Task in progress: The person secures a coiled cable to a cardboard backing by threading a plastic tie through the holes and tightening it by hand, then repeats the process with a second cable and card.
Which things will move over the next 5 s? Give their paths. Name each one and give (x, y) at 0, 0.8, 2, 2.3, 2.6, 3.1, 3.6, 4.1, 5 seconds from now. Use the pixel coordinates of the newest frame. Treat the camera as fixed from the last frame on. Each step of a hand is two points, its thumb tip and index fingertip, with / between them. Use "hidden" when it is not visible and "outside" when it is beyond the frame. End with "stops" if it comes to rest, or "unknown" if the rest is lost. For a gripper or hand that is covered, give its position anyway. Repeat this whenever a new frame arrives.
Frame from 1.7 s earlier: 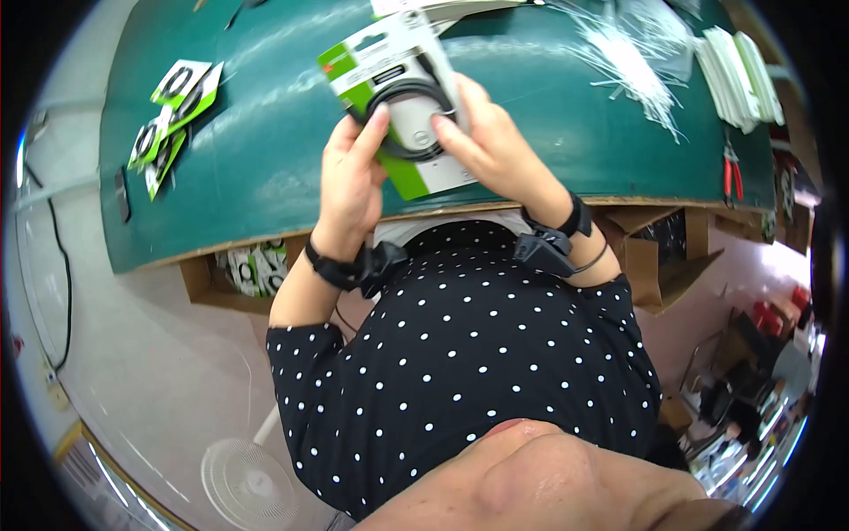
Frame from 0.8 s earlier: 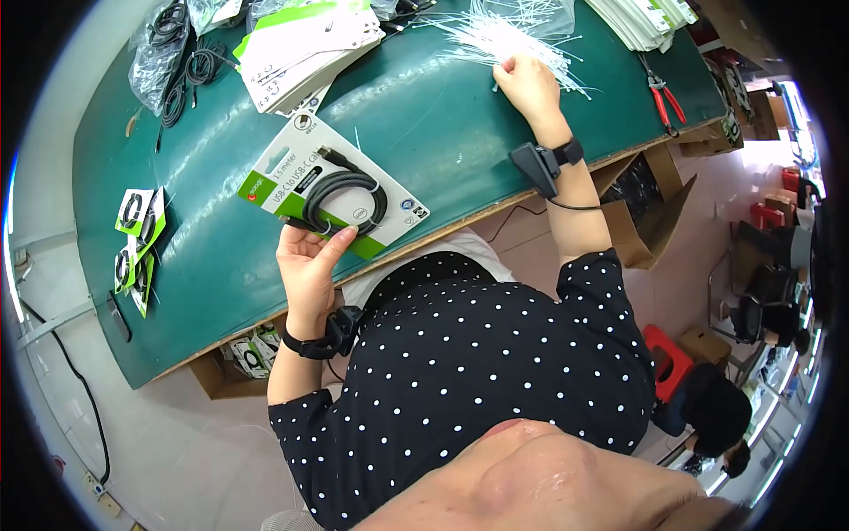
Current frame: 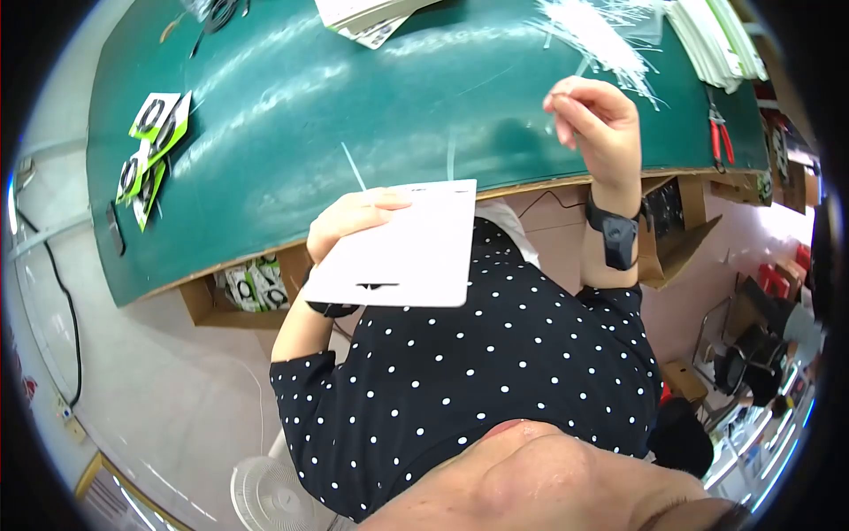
green and white card with coiled black cable: (395, 246) (415, 303) (372, 147) (367, 151) (376, 144) (389, 142) (366, 130) (360, 126) (359, 121)
white plastic zip tie: (573, 82) (455, 180) (470, 221) (474, 229) (478, 228) (488, 170) (496, 116) (437, 151) (464, 145)
left hand: (399, 230)/(387, 204) (404, 280)/(401, 270) (374, 179)/(371, 154) (370, 180)/(369, 155) (374, 173)/(376, 151) (382, 168)/(389, 154) (366, 158)/(362, 140) (378, 156)/(360, 132) (367, 150)/(355, 124)
right hand: (561, 103)/(554, 95) (476, 165)/(467, 163) (452, 196)/(443, 185) (444, 203)/(434, 192) (450, 200)/(441, 191) (462, 195)/(451, 182) (483, 138)/(480, 119) (414, 151)/(417, 127) (451, 118)/(445, 98)

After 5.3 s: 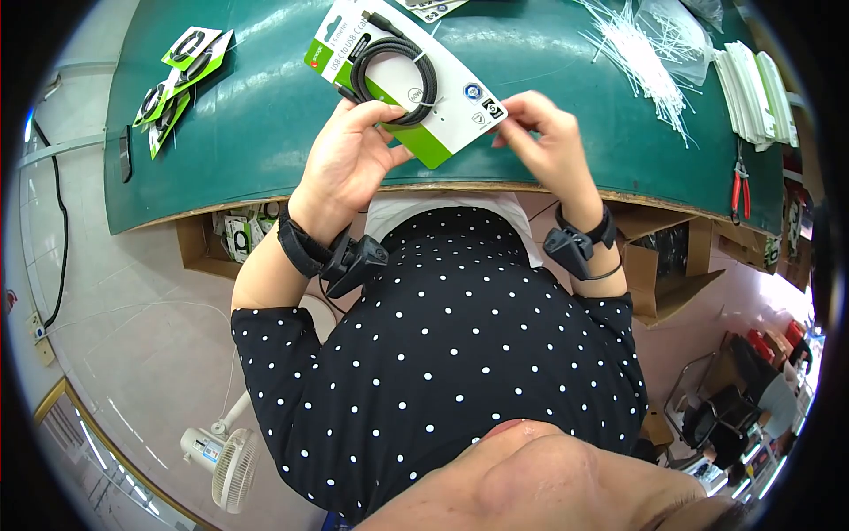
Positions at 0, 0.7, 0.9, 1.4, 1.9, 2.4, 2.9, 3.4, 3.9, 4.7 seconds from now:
green and white card with coiled black cable: (402, 80) (419, 81) (415, 86) (408, 94) (424, 93) (435, 99) (409, 68) (428, 61) (395, 69) (407, 75)
white plastic zip tie: (486, 121) (452, 113) (441, 124) (424, 137) (438, 126) (450, 119) (452, 113) (477, 137) (419, 89) (421, 105)
left hand: (396, 107)/(391, 84) (407, 111)/(403, 89) (404, 114)/(402, 93) (407, 118)/(406, 99) (412, 117)/(418, 103) (415, 114)/(425, 99) (412, 108)/(383, 69) (423, 111)/(395, 66) (384, 90)/(384, 56) (387, 99)/(400, 76)
right hand: (503, 118)/(496, 108) (484, 144)/(478, 130) (481, 154)/(480, 140) (477, 173)/(478, 159) (479, 167)/(473, 145) (476, 162)/(470, 134) (471, 114)/(475, 104) (462, 105)/(470, 100) (498, 102)/(489, 83) (472, 135)/(462, 123)

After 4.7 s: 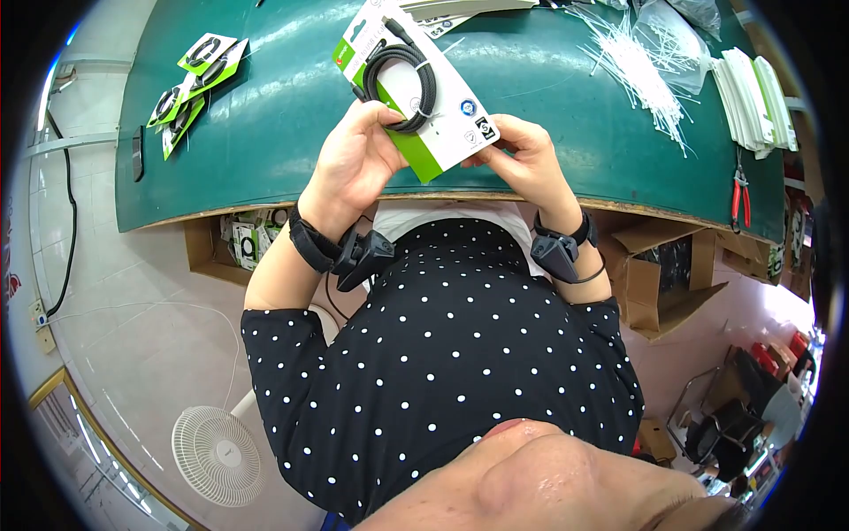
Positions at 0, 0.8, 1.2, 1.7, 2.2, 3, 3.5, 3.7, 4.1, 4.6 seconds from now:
green and white card with coiled black cable: (411, 88) (410, 93) (395, 92) (401, 92) (410, 95) (432, 88) (460, 99) (454, 97) (439, 101) (418, 94)
white plastic zip tie: (424, 115) (438, 144) (433, 150) (438, 150) (422, 130) (444, 105) (476, 118) (475, 115) (466, 122) (444, 111)
left hand: (393, 110)/(405, 89) (389, 114)/(423, 101) (387, 110)/(422, 97) (395, 107)/(426, 96) (399, 114)/(417, 104) (411, 104)/(426, 93) (434, 107)/(443, 93) (430, 108)/(438, 92) (424, 116)/(423, 95) (402, 115)/(406, 95)
right hand: (472, 145)/(462, 133) (465, 151)/(456, 140) (461, 159)/(457, 149) (465, 161)/(461, 154) (469, 163)/(465, 154) (469, 149)/(466, 136) (484, 146)/(480, 126) (486, 158)/(480, 141) (477, 156)/(472, 139) (468, 162)/(460, 149)

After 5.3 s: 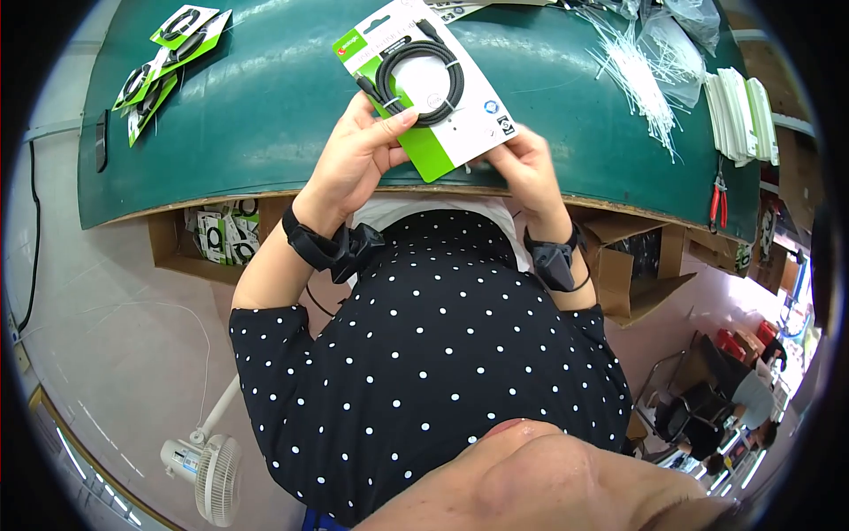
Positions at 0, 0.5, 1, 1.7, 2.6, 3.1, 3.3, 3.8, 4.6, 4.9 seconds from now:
green and white card with coiled black cable: (424, 88) (412, 89) (396, 81) (418, 77) (434, 76) (435, 85) (425, 75) (432, 79) (448, 89) (450, 92)
white plastic zip tie: (450, 106) (437, 97) (442, 129) (447, 117) (445, 112) (461, 119) (455, 127) (469, 124) (482, 128) (460, 97)
left hand: (412, 109)/(408, 85) (400, 104)/(402, 85) (371, 91)/(383, 81) (426, 127)/(404, 80) (431, 122)/(415, 80) (427, 117)/(414, 84) (419, 107)/(404, 73) (417, 111)/(402, 74) (436, 114)/(425, 85) (438, 118)/(427, 86)
right hand: (485, 140)/(477, 130) (498, 77)/(498, 63) (458, 140)/(448, 142) (457, 102)/(461, 89) (454, 110)/(456, 94) (479, 116)/(471, 106) (478, 147)/(470, 141) (480, 142)/(478, 137) (483, 146)/(477, 141) (492, 132)/(479, 131)

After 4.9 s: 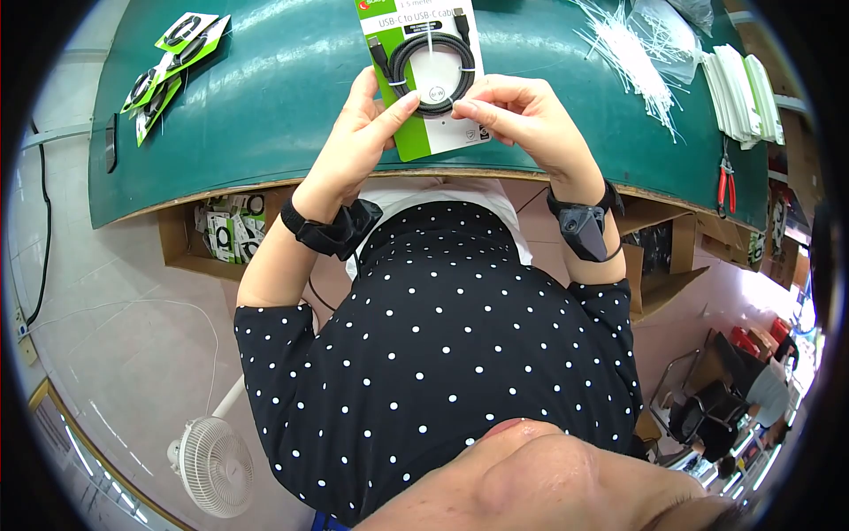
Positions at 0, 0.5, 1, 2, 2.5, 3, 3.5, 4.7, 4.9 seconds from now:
green and white card with coiled black cable: (427, 72) (484, 81) (427, 62) (437, 81) (430, 77) (427, 73) (422, 70) (415, 59) (408, 57)
white plastic zip tie: (434, 73) (491, 120) (459, 127) (449, 119) (451, 108) (449, 97) (442, 96) (426, 88) (423, 88)
left hand: (414, 96)/(406, 69) (424, 122)/(430, 87) (414, 103)/(398, 62) (435, 125)/(409, 75) (431, 115)/(408, 76) (424, 111)/(403, 75) (423, 105)/(401, 74) (413, 103)/(390, 67) (407, 100)/(386, 65)
right hand: (467, 103)/(456, 106) (479, 87)/(457, 109) (464, 130)/(456, 128) (453, 108)/(452, 98) (457, 116)/(458, 104) (453, 111)/(457, 99) (451, 112)/(454, 103) (451, 120)/(446, 97) (459, 119)/(456, 97)

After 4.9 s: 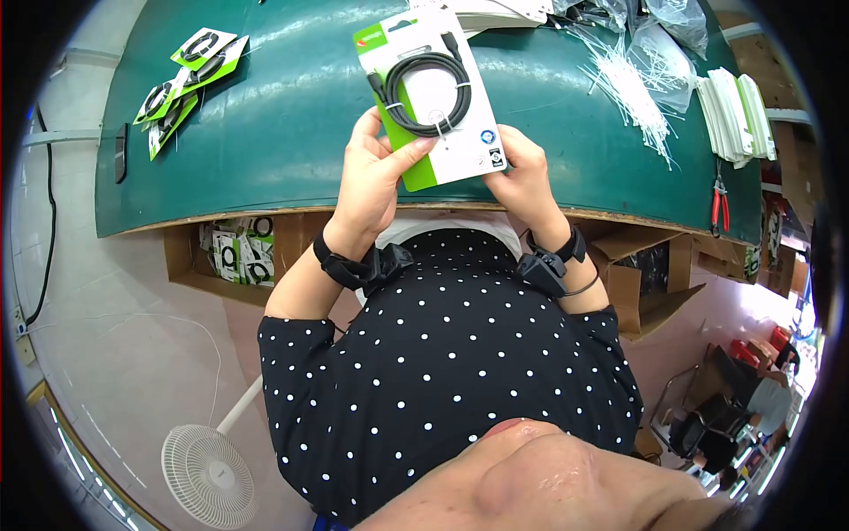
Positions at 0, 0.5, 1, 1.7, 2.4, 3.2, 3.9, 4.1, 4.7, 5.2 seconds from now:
green and white card with coiled black cable: (430, 97) (434, 102) (414, 97) (427, 96) (419, 108) (175, 69) (180, 64) stops
white plastic zip tie: (443, 127) (438, 132) (418, 123) (436, 129) (427, 145) hidden hidden hidden hidden hidden
loose coiled black cable: hidden hidden hidden hidden outside outside outside outside (373, 28) (393, 88)
left hand: (432, 141)/(410, 105) (418, 139)/(410, 100) (398, 131)/(391, 93) (408, 134)/(394, 86) (408, 118)/(408, 93) (171, 68)/(151, 74) outside outside (352, 30)/(355, 27) (379, 99)/(383, 91)
right hand: (475, 158)/(473, 137) (457, 162)/(451, 136) (456, 147)/(451, 130) (481, 97)/(476, 88) (451, 100)/(458, 91) (507, 100)/(508, 91) (505, 121)/(499, 116) (506, 123)/(500, 116) (472, 127)/(464, 117) (488, 118)/(471, 113)

